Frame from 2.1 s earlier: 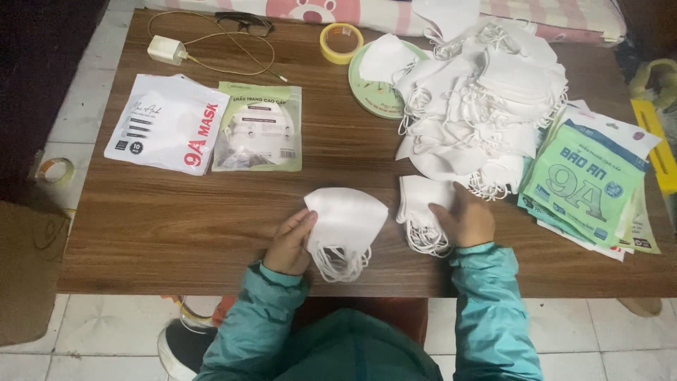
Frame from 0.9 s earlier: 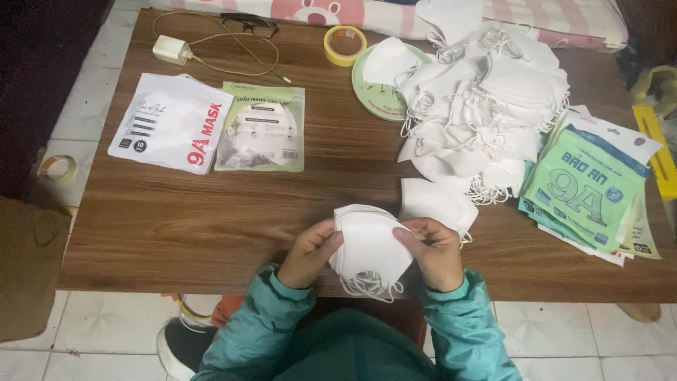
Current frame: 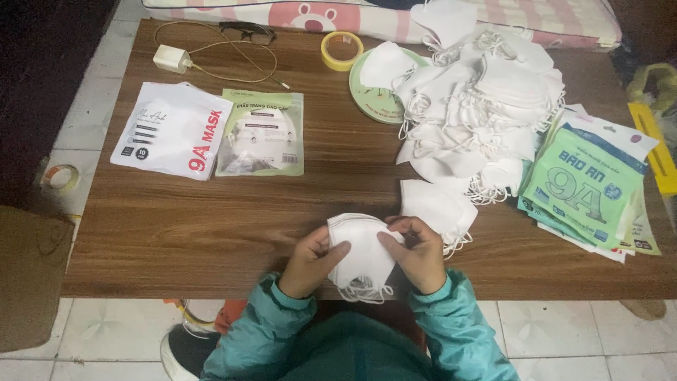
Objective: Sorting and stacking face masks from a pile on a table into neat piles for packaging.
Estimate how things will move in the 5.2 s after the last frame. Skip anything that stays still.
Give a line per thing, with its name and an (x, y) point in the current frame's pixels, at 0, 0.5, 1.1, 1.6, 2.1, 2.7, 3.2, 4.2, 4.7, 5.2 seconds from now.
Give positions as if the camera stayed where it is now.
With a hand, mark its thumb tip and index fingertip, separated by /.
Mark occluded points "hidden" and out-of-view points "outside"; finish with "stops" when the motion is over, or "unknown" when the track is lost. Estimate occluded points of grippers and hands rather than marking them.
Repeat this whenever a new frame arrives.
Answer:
stack of white face masks: (362, 250) (350, 255) (350, 258) (348, 286) (365, 232) (344, 272) stops
left hand: (352, 247)/(353, 225) (329, 232)/(326, 210) (306, 220)/(327, 218) (313, 242)/(339, 233) (321, 250)/(301, 202) (323, 226)/(339, 248) (331, 225)/(348, 253) (330, 223)/(352, 239) (324, 229)/(345, 229) (312, 223)/(336, 230)
right hand: (379, 237)/(391, 230) (374, 264)/(366, 241) (360, 261)/(369, 231) (403, 248)/(379, 221) (369, 253)/(381, 233) (346, 288)/(355, 258) (363, 271)/(359, 256) (367, 269)/(366, 250) (357, 273)/(358, 252) (368, 265)/(371, 238)

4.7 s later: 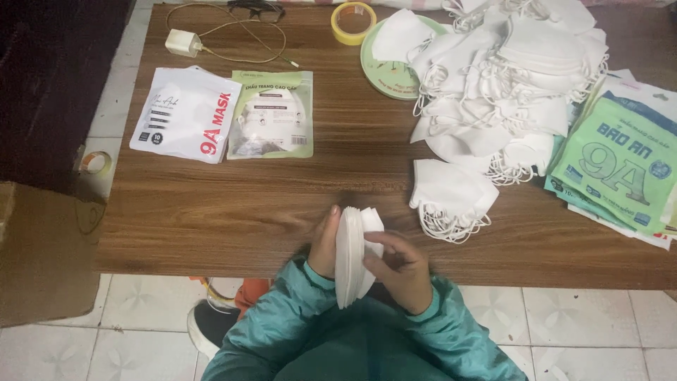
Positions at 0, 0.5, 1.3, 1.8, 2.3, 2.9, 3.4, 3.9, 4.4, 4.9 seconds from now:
stack of white face masks: (355, 255) (355, 251) (356, 251) (359, 253) (359, 255) (360, 255) (361, 255) (361, 254) (361, 222) (353, 202)
left hand: (334, 212)/(357, 212) (322, 206)/(347, 213) (331, 209)/(354, 213) (336, 211)/(352, 226) (339, 210)/(348, 233) (340, 211)/(350, 234) (341, 210)/(351, 236) (340, 210)/(352, 232) (344, 184)/(352, 205) (331, 165)/(345, 171)
right hand: (364, 257)/(366, 236) (377, 249)/(379, 221) (379, 244)/(380, 220) (362, 259)/(368, 235) (369, 253)/(370, 235) (373, 252)/(366, 238) (373, 250)/(378, 219) (367, 258)/(368, 234) (373, 214)/(370, 195) (365, 191)/(365, 177)

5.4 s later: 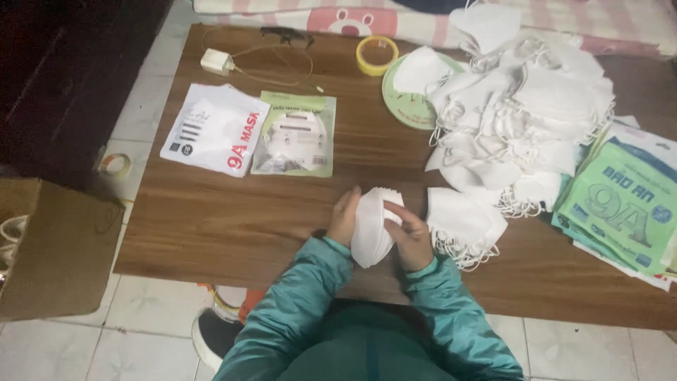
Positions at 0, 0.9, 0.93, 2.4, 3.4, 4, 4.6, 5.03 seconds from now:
stack of white face masks: (374, 225) (382, 232) (383, 232) (311, 220) (342, 205) (224, 198) (384, 265) (418, 258)
green Bao An mask pouch: (623, 205) (623, 205) (623, 205) (572, 167) (623, 183) (307, 201) (308, 206) (304, 211)
left hand: (360, 190)/(371, 198) (373, 195)/(372, 199) (372, 197)/(366, 198) (344, 240)/(315, 228) (348, 223)/(329, 202) (257, 201)/(243, 200) (353, 274)/(355, 251) (358, 230)/(349, 192)
right hand: (383, 221)/(384, 204) (379, 230)/(408, 197) (382, 230)/(409, 197) (546, 214)/(547, 201) (628, 198)/(637, 205) (316, 195)/(313, 187) (383, 262)/(382, 230) (425, 253)/(426, 225)

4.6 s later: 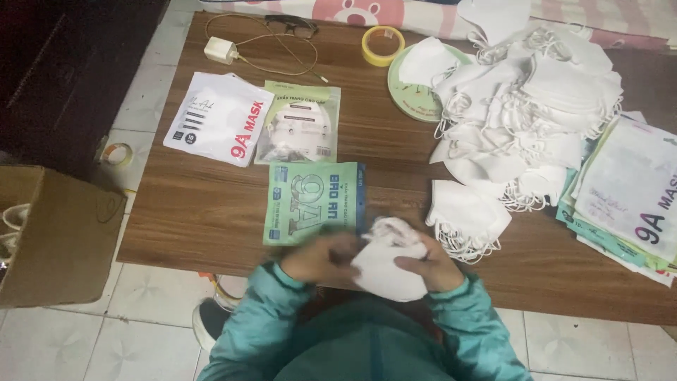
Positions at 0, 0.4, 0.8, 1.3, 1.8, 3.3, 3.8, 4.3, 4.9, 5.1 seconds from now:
stack of white face masks: (389, 265) (423, 258) (414, 249) (347, 229) (356, 242) hidden hidden hidden hidden hidden
green Bao An mask pouch: (314, 203) (309, 208) (305, 207) (293, 215) (294, 220) (279, 111) (290, 110) stops
white face mask: hidden hidden hidden hidden hidden (464, 209) (464, 209) (461, 211) (407, 232) (400, 231)
left hand: (359, 273)/(360, 250) (363, 228)/(355, 190) (347, 221)/(344, 209) (325, 211)/(323, 208) (345, 232)/(345, 208) (278, 148)/(283, 121) (393, 232)/(398, 209) (395, 215)/(400, 205) (380, 208)/(390, 200) (386, 209)/(393, 211)
right hand: (388, 262)/(388, 229) (431, 253)/(432, 225) (435, 243)/(428, 227) (348, 226)/(351, 213) (340, 232)/(337, 222) (387, 260)/(383, 241) (466, 218)/(493, 190) (468, 220)/(485, 202) (425, 227)/(426, 222) (414, 227)/(416, 220)

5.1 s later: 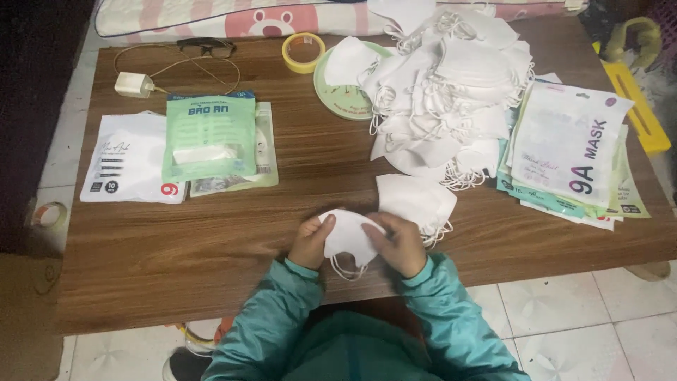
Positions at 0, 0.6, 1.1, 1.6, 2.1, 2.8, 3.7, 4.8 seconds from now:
white face mask: (418, 199) (399, 198) (410, 203) (358, 232) (354, 230) hidden hidden hidden
white face mask: hidden hidden hidden (418, 197) (418, 197) (398, 199) (356, 232) hidden
left hand: (335, 215)/(343, 215) (330, 214)/(337, 209) (323, 211)/(333, 206) (328, 214)/(339, 209) (329, 216)/(341, 212) (324, 213)/(335, 207) stops
right hand: (363, 228)/(364, 220) (404, 200)/(416, 177) (431, 189)/(436, 184) (372, 214)/(374, 208) (365, 216)/(366, 210) (405, 201)/(417, 180) (368, 217)/(371, 213) (417, 192)/(422, 183)

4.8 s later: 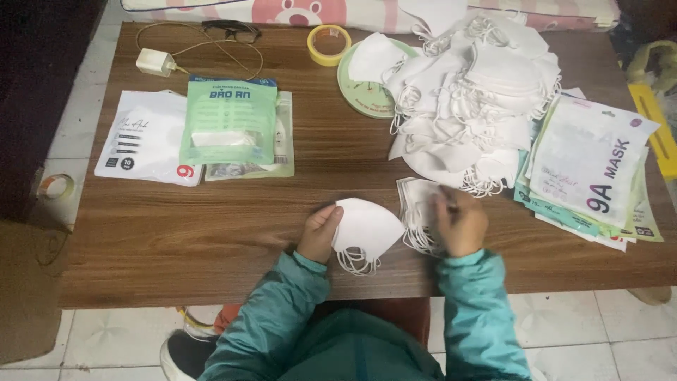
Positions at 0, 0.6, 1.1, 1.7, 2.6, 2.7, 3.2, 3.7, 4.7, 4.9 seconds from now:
white face mask: (422, 201) (425, 203) (429, 204) (369, 226) (364, 227) (365, 227) hidden hidden hidden hidden
white face mask: hidden hidden hidden (431, 200) (431, 200) (431, 200) (431, 200) (427, 201) (369, 226) (369, 227)
right hand: (435, 196)/(441, 188) (454, 199)/(459, 194) (466, 197)/(469, 195) (392, 213)/(391, 210) (388, 214)/(388, 212) (388, 214)/(388, 212) (428, 199)/(430, 192) (439, 200)/(457, 181) (387, 215)/(391, 212) (385, 216)/(389, 213)

